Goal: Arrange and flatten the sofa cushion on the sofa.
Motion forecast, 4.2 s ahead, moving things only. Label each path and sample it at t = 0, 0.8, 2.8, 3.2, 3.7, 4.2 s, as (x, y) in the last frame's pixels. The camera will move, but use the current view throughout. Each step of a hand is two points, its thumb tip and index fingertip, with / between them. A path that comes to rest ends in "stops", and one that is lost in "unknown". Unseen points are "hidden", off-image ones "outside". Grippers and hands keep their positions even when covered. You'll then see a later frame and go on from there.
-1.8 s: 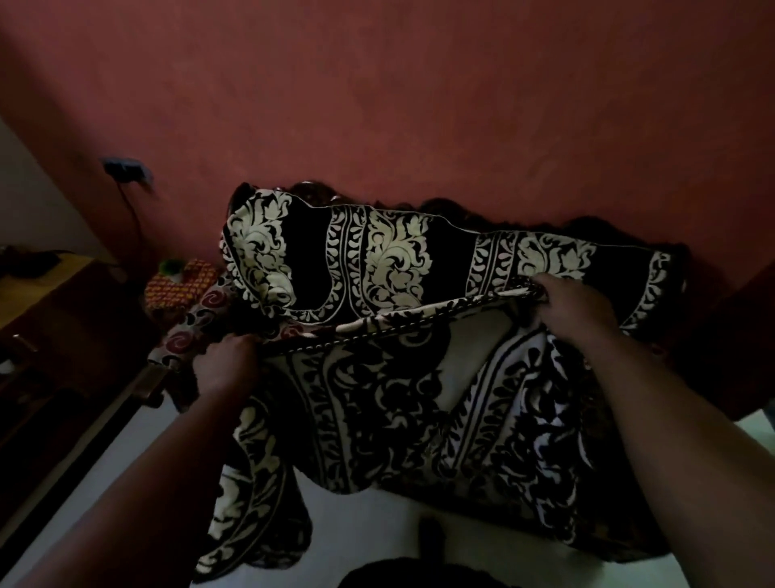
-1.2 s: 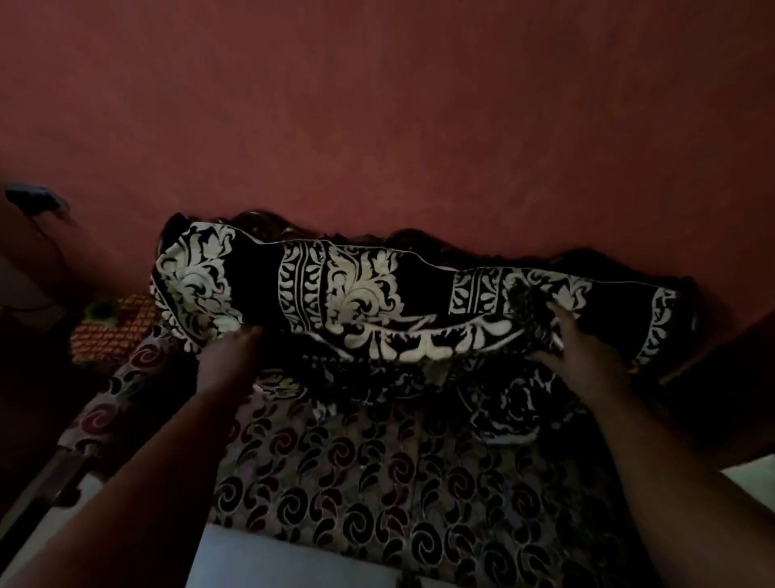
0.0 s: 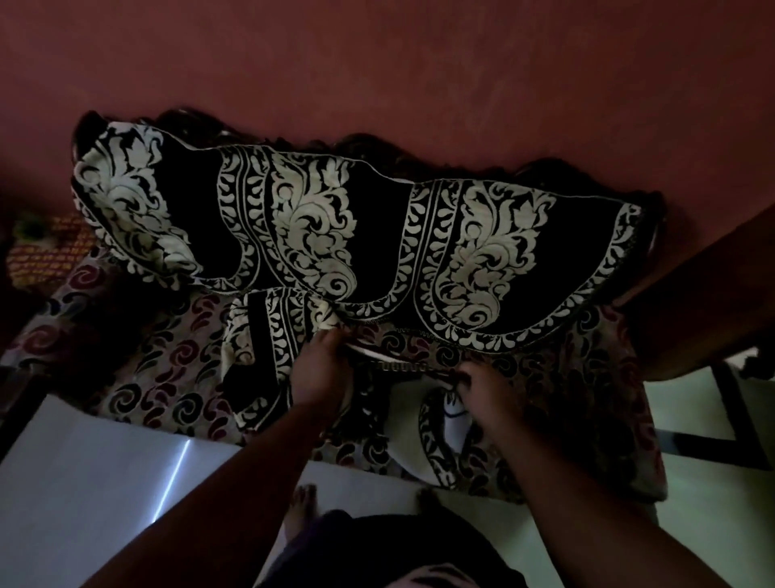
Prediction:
black and cream floral seat cover: (345, 370) (361, 439) (469, 396) (474, 383) (474, 407) (483, 406)
left hand: (342, 353)/(347, 335) (441, 494)/(440, 473) (568, 492)/(565, 478) (588, 510)/(587, 526) (570, 450)/(556, 448) (564, 450)/(560, 455)
right hand: (463, 385)/(455, 372) (480, 449)/(475, 462) (540, 388)/(536, 395) (573, 367)/(557, 353) (558, 387)/(542, 378) (560, 387)/(555, 381)

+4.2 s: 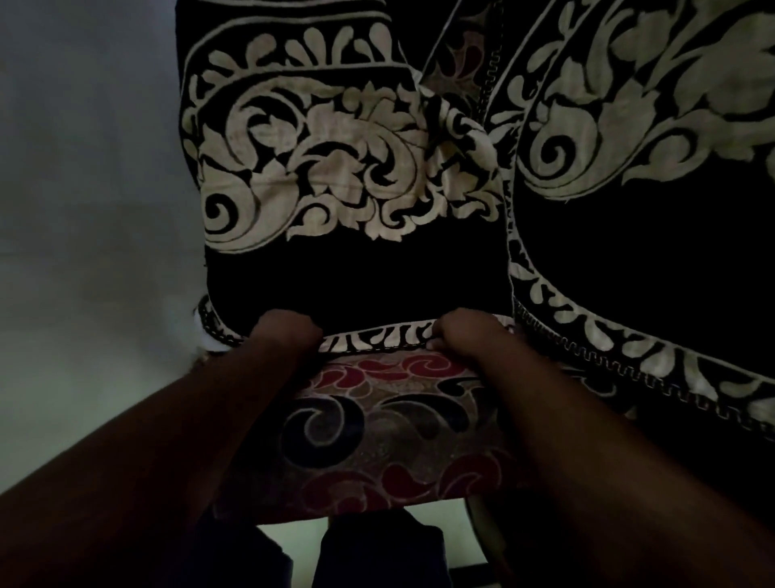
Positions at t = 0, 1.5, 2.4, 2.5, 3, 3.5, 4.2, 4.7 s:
black and cream floral seat cover: (345, 139) (363, 159) (360, 98) outside stops
left hand: (312, 345)/(307, 341) (190, 361)/(175, 373) (219, 351)/(220, 341) (204, 354)/(205, 335) unknown
right hand: (430, 345)/(440, 339) (274, 362)/(284, 358) (263, 346)/(270, 313) (244, 352)/(265, 317) outside/(75, 418) unknown

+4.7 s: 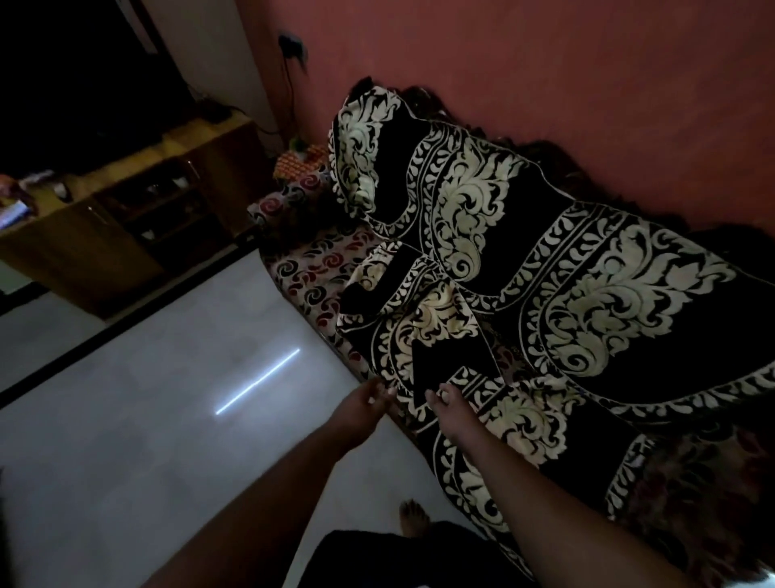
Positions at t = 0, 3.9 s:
left hand: (395, 387)/(382, 380) (368, 249)/(368, 253)
right hand: (425, 389)/(440, 383) (341, 276)/(337, 291)

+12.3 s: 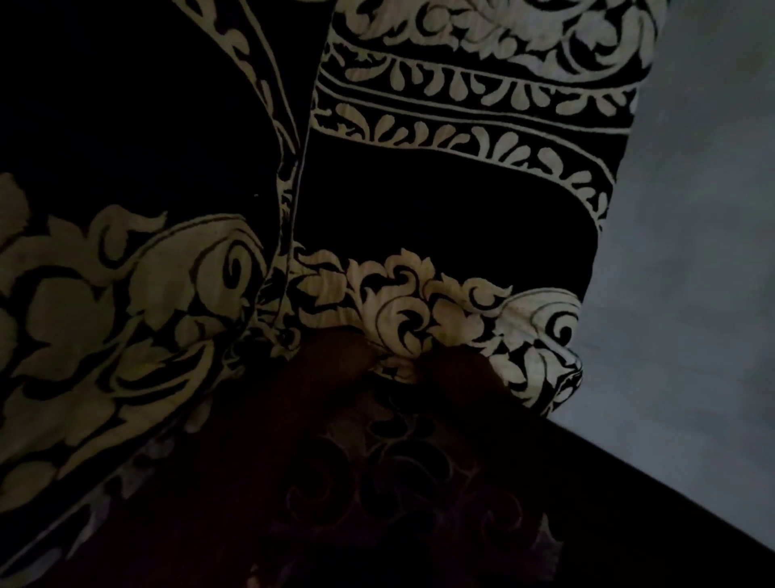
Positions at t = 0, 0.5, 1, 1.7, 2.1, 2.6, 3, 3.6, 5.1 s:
black and cream floral seat cover: hidden hidden (447, 171) (438, 178) (431, 177) (437, 178) (444, 171) (435, 151) outside

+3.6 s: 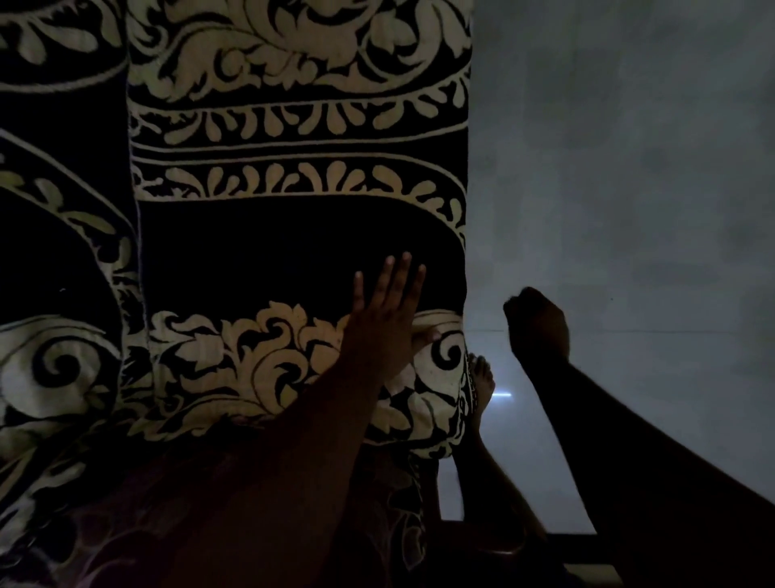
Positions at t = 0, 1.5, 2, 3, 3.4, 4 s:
black and cream floral seat cover: (303, 182) (298, 23) stops

